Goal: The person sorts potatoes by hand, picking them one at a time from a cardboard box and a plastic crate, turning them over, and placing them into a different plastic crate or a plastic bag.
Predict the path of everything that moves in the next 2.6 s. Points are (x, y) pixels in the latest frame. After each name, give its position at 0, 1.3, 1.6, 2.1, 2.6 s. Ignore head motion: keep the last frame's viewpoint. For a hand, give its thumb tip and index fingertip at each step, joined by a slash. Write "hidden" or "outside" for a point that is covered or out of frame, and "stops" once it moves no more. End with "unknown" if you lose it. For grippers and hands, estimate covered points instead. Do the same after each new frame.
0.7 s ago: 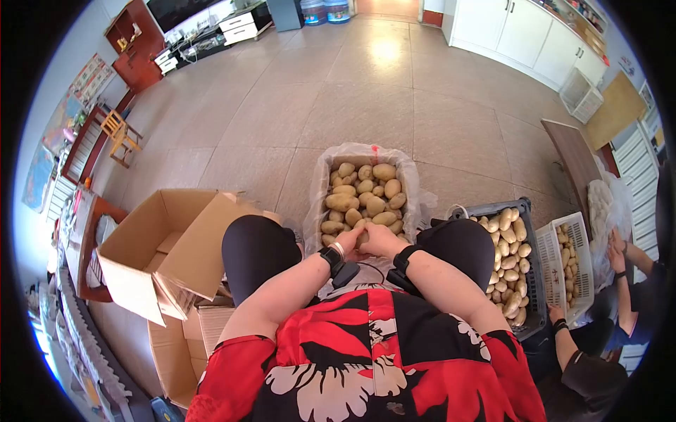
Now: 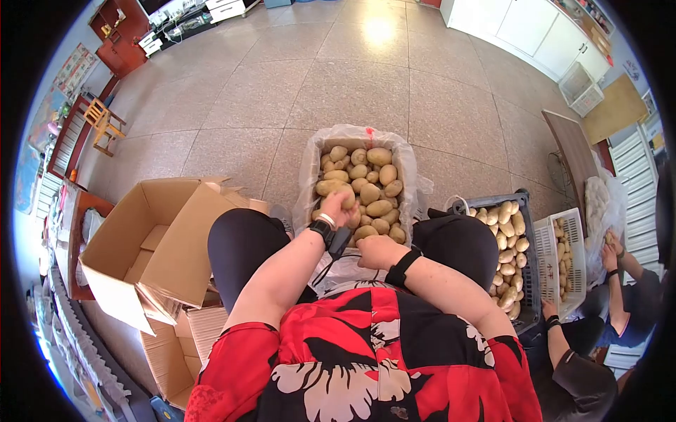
yellow-brown potato: (344, 196) hidden hidden (364, 198) (368, 199)
left hand: (346, 192)/(345, 188) (356, 239)/(357, 228) (354, 242)/(360, 233) (363, 205)/(360, 197) (317, 200)/(306, 189)
right hand: (361, 264)/(365, 252) (363, 254)/(361, 249) (365, 251)/(361, 247) (362, 261)/(360, 247) (372, 256)/(377, 249)

